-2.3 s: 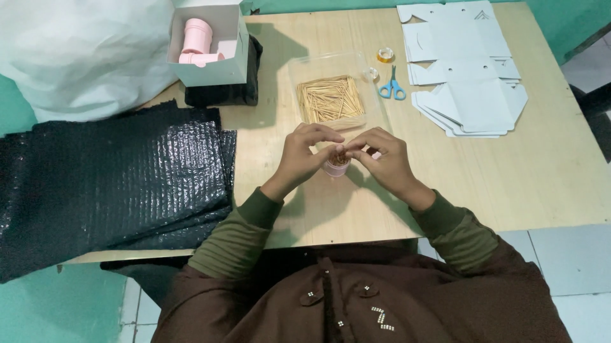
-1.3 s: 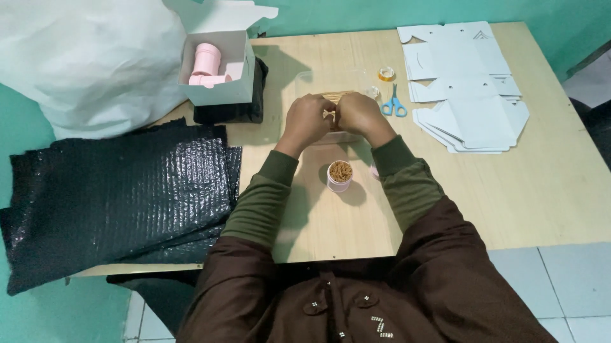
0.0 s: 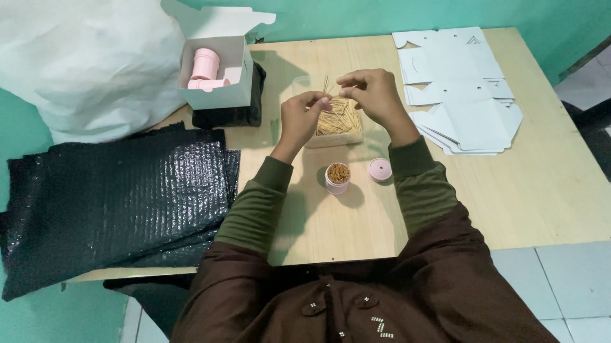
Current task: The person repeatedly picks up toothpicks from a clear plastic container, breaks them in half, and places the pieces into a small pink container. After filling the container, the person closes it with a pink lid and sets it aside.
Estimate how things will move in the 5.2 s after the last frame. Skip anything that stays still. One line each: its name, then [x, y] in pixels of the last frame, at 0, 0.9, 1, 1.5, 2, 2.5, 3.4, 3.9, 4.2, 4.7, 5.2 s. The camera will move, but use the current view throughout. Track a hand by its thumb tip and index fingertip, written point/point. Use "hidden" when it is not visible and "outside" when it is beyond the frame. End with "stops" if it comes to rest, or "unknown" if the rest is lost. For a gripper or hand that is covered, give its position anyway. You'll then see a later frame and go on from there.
small bunch of toothpicks: [327, 90] [337, 88] [337, 88] [341, 101] [345, 161] [346, 170] hidden hidden hidden hidden hidden
small bunch of toothpicks: hidden hidden hidden hidden hidden hidden hidden [337, 121] [336, 112] [338, 100] [330, 98]
left hand: [328, 100]/[331, 98] [338, 101]/[341, 98] [339, 103]/[338, 96] [341, 108]/[340, 105] [343, 165]/[345, 159] [336, 176]/[345, 166] [335, 128]/[333, 121] [329, 127]/[331, 123] [329, 116]/[328, 114] [331, 116]/[329, 97] [333, 95]/[330, 87]
right hand: [341, 94]/[339, 83] [333, 82]/[333, 74] [333, 83]/[333, 72] [336, 92]/[339, 85] [345, 159]/[343, 154] [352, 167]/[349, 164] [345, 124]/[345, 120] [343, 119]/[342, 119] [345, 116]/[342, 112] [347, 99]/[347, 96] [328, 103]/[328, 101]

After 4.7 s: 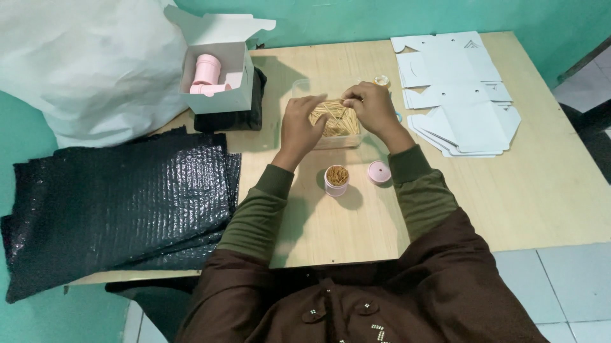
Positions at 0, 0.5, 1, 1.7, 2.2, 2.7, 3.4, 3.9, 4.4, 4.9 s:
small bunch of toothpicks: [334, 102] [325, 100] [340, 157] [340, 167] [336, 166] hidden hidden hidden hidden hidden
small bunch of toothpicks: hidden hidden hidden hidden hidden hidden hidden [334, 104] [324, 89] [310, 80]
left hand: [327, 117]/[325, 99] [329, 97]/[325, 89] [345, 147]/[344, 134] [343, 168]/[342, 139] [331, 156]/[334, 141] [327, 116]/[330, 108] [333, 129]/[331, 123] [328, 111]/[322, 80] [329, 94]/[327, 88] [315, 83]/[316, 80]
right hand: [343, 101]/[343, 98] [324, 105]/[325, 102] [338, 155]/[342, 150] [344, 164]/[343, 161] [339, 166]/[341, 156] [337, 118]/[336, 116] [339, 121]/[342, 120] [343, 104]/[342, 103] [328, 103]/[327, 98] [330, 112]/[324, 103]

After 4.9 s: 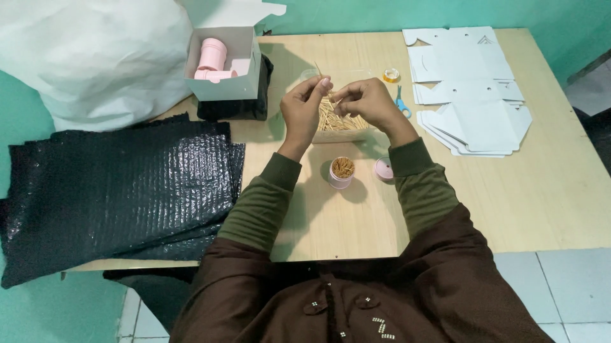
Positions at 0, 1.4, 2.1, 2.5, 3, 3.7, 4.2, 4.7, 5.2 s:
small bunch of toothpicks: [321, 76] [346, 159] [344, 162] hidden hidden hidden hidden hidden hidden
small bunch of toothpicks: hidden hidden hidden hidden hidden [340, 112] [337, 100] [342, 89] [339, 90]
left hand: [327, 80]/[327, 76] [349, 175]/[347, 146] [340, 156]/[339, 141] [340, 155]/[339, 133] [325, 116]/[332, 104] [336, 119]/[337, 111] [334, 103]/[329, 80] [348, 103]/[330, 76] [338, 102]/[330, 63]
right hand: [340, 111]/[333, 100] [354, 157]/[345, 153] [348, 160]/[347, 146] [345, 157]/[340, 145] [344, 125]/[343, 119] [343, 109]/[347, 110] [343, 100]/[343, 97] [338, 88]/[340, 86] [340, 90]/[343, 70]

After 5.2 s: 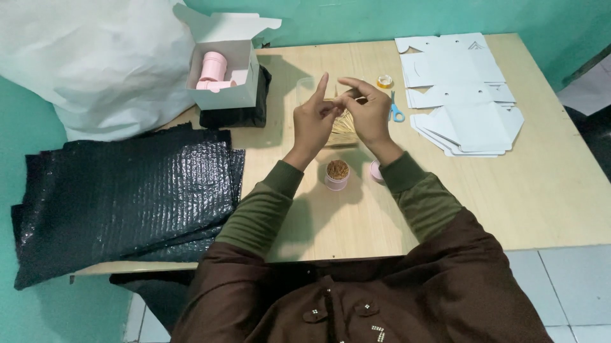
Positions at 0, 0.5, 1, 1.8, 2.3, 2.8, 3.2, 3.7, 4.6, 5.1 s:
small bunch of toothpicks: [336, 98] [338, 117] [342, 160] [336, 167] hidden hidden hidden hidden hidden hidden
left hand: [336, 110]/[326, 73] [341, 125]/[331, 84] [337, 161]/[317, 113] [338, 181]/[333, 145] [336, 174]/[328, 145] [332, 167]/[329, 146] [326, 166]/[324, 143] [323, 123]/[327, 112] [326, 120]/[330, 95] [328, 117]/[328, 116]
right hand: [336, 98]/[338, 80] [337, 113]/[340, 107] [344, 152]/[344, 148] [341, 165]/[338, 165] [343, 158]/[339, 154] [337, 158]/[332, 153] [339, 154]/[336, 146] [333, 121]/[332, 118] [335, 122]/[337, 118] [332, 113]/[332, 107]

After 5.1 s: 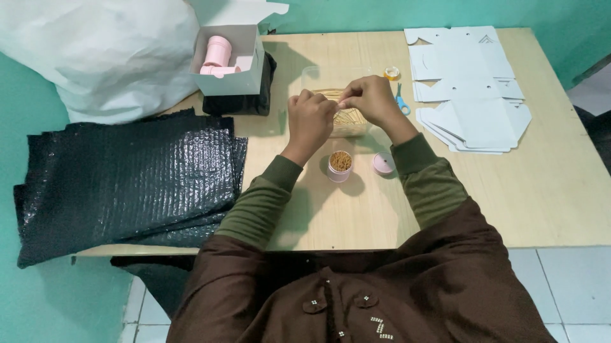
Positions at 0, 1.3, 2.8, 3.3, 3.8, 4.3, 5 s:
pink lid with hole: [384, 164] hidden [347, 151] [340, 161] stops
small bunch of toothpicks: [337, 105] [342, 158] hidden hidden hidden hidden hidden
left hand: [336, 109]/[335, 109] [343, 160]/[333, 116] [343, 179]/[319, 128] [342, 178]/[313, 126] [345, 180]/[338, 143] [327, 155]/[336, 144] [323, 156]/[319, 139]
right hand: [340, 105]/[340, 99] [347, 153]/[343, 144] [345, 154]/[345, 138] [336, 168]/[334, 147] [343, 163]/[340, 151] [355, 150]/[346, 142] [352, 153]/[345, 142]

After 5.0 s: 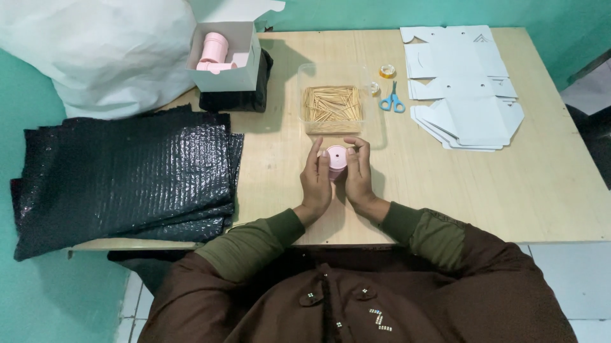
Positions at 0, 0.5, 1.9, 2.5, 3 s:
small pink container: [336, 167] [336, 167] [330, 165] [303, 114] [263, 29]
pink lid with hole: [336, 157] [336, 157] [331, 155] [303, 100] [261, 19]
left hand: [323, 152]/[318, 135] [321, 153]/[326, 138] [331, 174]/[319, 144] [301, 115]/[289, 102] [257, 30]/[256, 26]
right hand: [351, 149]/[345, 138] [348, 151]/[346, 136] [326, 181]/[335, 142] [297, 119]/[312, 92] [261, 39]/[269, 22]

